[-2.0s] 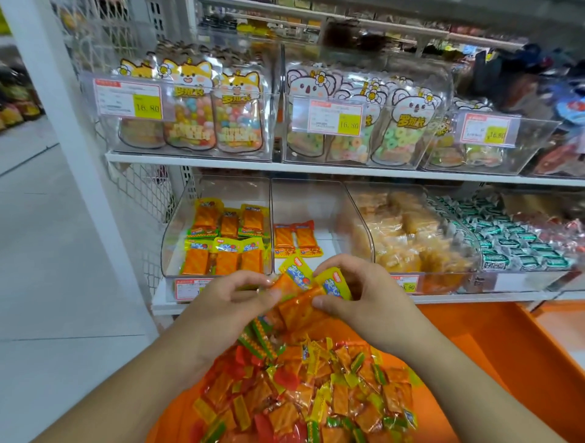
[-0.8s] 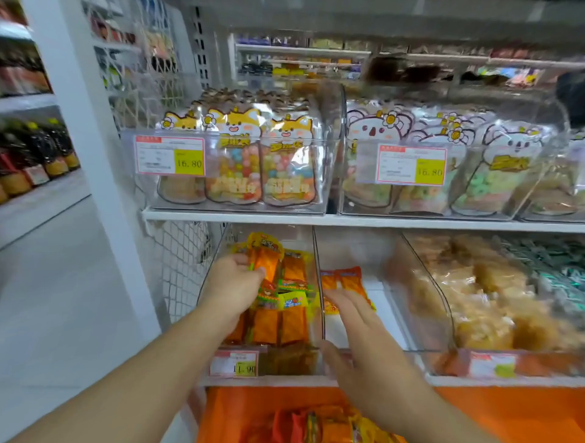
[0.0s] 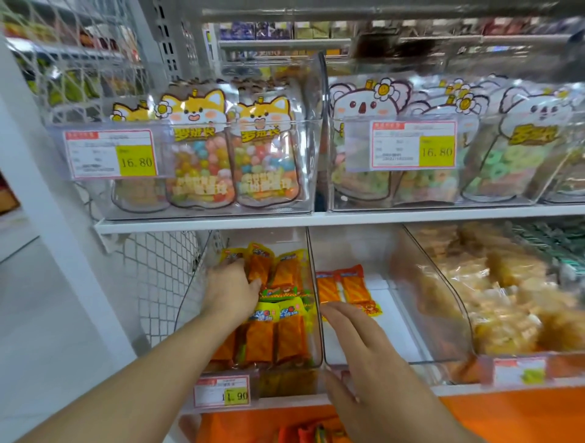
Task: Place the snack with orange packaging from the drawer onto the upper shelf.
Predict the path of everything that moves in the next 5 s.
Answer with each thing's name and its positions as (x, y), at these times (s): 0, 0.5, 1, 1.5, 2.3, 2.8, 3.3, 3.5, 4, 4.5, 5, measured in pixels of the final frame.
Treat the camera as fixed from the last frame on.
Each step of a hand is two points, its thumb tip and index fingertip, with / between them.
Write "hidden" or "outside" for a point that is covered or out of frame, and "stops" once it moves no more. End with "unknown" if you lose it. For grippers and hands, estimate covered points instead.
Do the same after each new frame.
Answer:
orange snack packet with yellow-green ends: hidden hidden hidden hidden hidden outside outside outside outside (348, 435) (292, 401)
left hand: (260, 276)/(245, 263) (273, 278)/(267, 251) (299, 294)/(292, 262) outside outside outside outside outside outside (344, 427)/(351, 406) (313, 419)/(312, 386)
right hand: (315, 364)/(315, 294) (317, 364)/(314, 296) (326, 372)/(322, 303) outside/(428, 442) outside outside outside outside outside (387, 428)/(392, 426) (432, 412)/(443, 417)

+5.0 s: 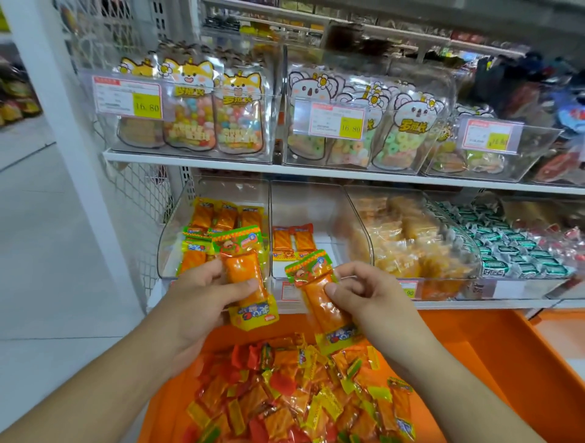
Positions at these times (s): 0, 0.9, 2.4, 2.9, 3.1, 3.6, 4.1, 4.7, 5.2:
orange snack packet with yellow-green ends: (323, 302) (280, 281) (226, 245) (191, 254) stops
left hand: (257, 286)/(259, 272) (272, 286)/(274, 282) (195, 249)/(191, 228) (162, 264)/(171, 228) (171, 262)/(165, 219) (178, 264)/(163, 216) (170, 255)/(168, 217) (260, 411)/(267, 390) (262, 390)/(271, 368)
right hand: (328, 284)/(331, 282) (292, 299)/(285, 297) (226, 239)/(249, 253) (191, 251)/(205, 252) (187, 250)/(207, 253) (187, 254)/(196, 222) (196, 250)/(200, 228) (323, 388)/(321, 374) (293, 370)/(290, 350)

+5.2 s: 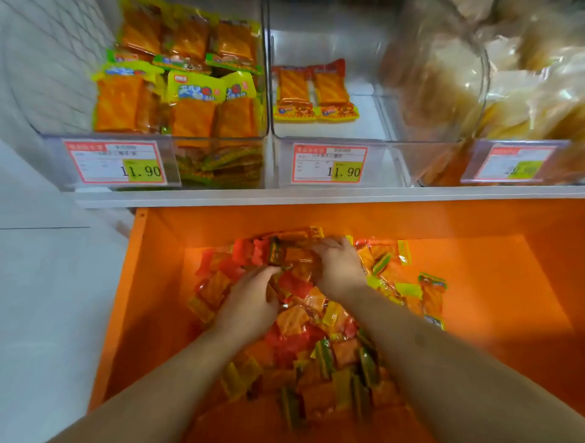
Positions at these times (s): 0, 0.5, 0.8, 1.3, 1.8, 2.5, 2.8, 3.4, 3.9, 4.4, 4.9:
orange snack packet with yellow-green ends: hidden (279, 310) (277, 316) (274, 318) (282, 266) (170, 116) hidden hidden hidden hidden hidden
orange snack packet with yellow-green ends: hidden hidden (344, 357) (326, 345) (396, 222) (265, 152) (240, 148) (201, 48) (233, 103) stops
left hand: (271, 293)/(281, 268) (293, 296)/(291, 288) (275, 329)/(272, 313) (278, 329)/(274, 315) (284, 264)/(293, 255) (234, 154)/(253, 110) (241, 147)/(259, 144) (199, 42)/(172, 19) (233, 110)/(208, 113) (231, 107)/(204, 90) (350, 281)/(366, 256)
right hand: (308, 269)/(304, 246) (310, 298)/(291, 289) (348, 332)/(332, 319) (339, 349)/(336, 344) (411, 209)/(412, 202) (338, 184)/(344, 12) (259, 193)/(262, 62) (271, 117)/(257, 8) (276, 129)/(260, 12) (285, 131)/(268, 13) (431, 257)/(426, 243)

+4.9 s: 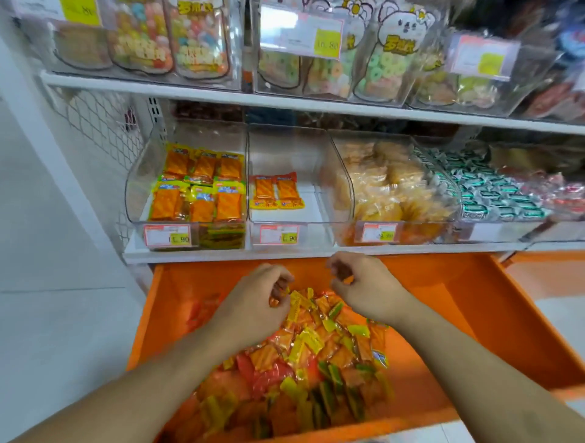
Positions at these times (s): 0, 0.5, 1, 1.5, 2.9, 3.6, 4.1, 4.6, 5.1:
orange snack packet with yellow-green ends: hidden hidden (341, 370) (300, 330) (229, 224) (237, 227) hidden hidden hidden
orange snack packet with yellow-green ends: hidden (360, 338) (353, 336) (342, 305) (283, 237) (267, 237) (245, 245) (196, 199) (192, 197)
left hand: (289, 296)/(297, 281) (315, 369)/(316, 356) (340, 375)/(340, 360) (297, 314)/(292, 318) (236, 230)/(225, 209) (247, 244)/(245, 221) (235, 245)/(243, 225) (167, 190)/(169, 167) (144, 205)/(136, 157)
right hand: (334, 282)/(331, 275) (357, 341)/(364, 325) (350, 343)/(363, 333) (356, 302)/(344, 295) (289, 234)/(284, 229) (276, 233)/(271, 228) (246, 231)/(253, 200) (198, 195)/(201, 167) (191, 193)/(192, 173)

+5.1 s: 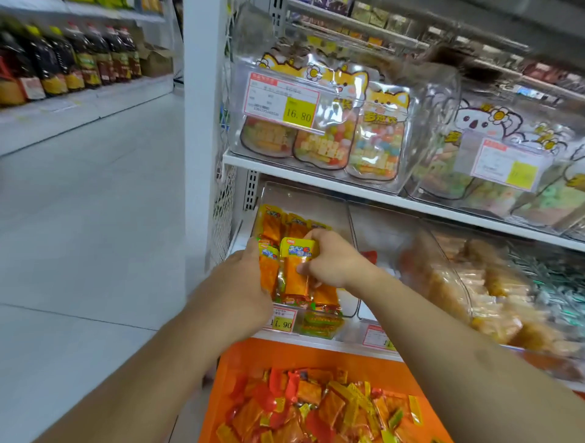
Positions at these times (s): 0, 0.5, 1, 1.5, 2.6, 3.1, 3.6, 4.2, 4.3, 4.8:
orange snack packet with yellow-green ends: hidden hidden hidden hidden hidden hidden hidden outside outside (387, 412)
orange snack packet with yellow-green ends: hidden hidden hidden hidden hidden hidden outside outside outside (449, 425)
left hand: (267, 286)/(266, 233) (266, 285)/(261, 228) (267, 283)/(263, 228) (266, 285)/(262, 230) (304, 359)/(310, 327) outside outside outside outside (386, 371)/(389, 366)
right hand: (297, 271)/(301, 250) (299, 287)/(304, 246) (296, 289)/(297, 248) (286, 286)/(288, 255) (378, 403)/(375, 375) outside outside outside outside (442, 417)/(494, 435)

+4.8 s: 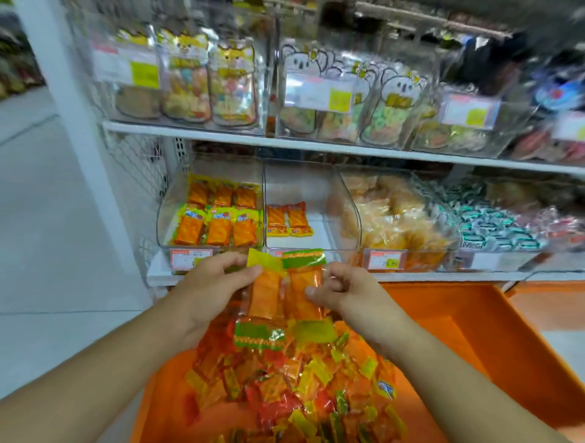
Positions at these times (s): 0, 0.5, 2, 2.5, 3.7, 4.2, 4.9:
orange snack packet with yellow-green ends: (264, 297) (264, 277) (261, 266) (252, 262) (205, 187) stops
orange snack packet with yellow-green ends: (306, 294) (283, 262) hidden hidden hidden hidden hidden
left hand: (262, 269)/(265, 266) (263, 272)/(262, 249) (254, 267)/(262, 250) (249, 252)/(249, 240) (175, 230)/(160, 174) (175, 225)/(168, 179) (281, 330)/(280, 314)
right hand: (304, 292)/(332, 292) (272, 274)/(278, 282) (284, 270)/(277, 259) (252, 278)/(256, 249) (194, 191)/(204, 171) (191, 191)/(203, 177) (332, 326)/(329, 328)

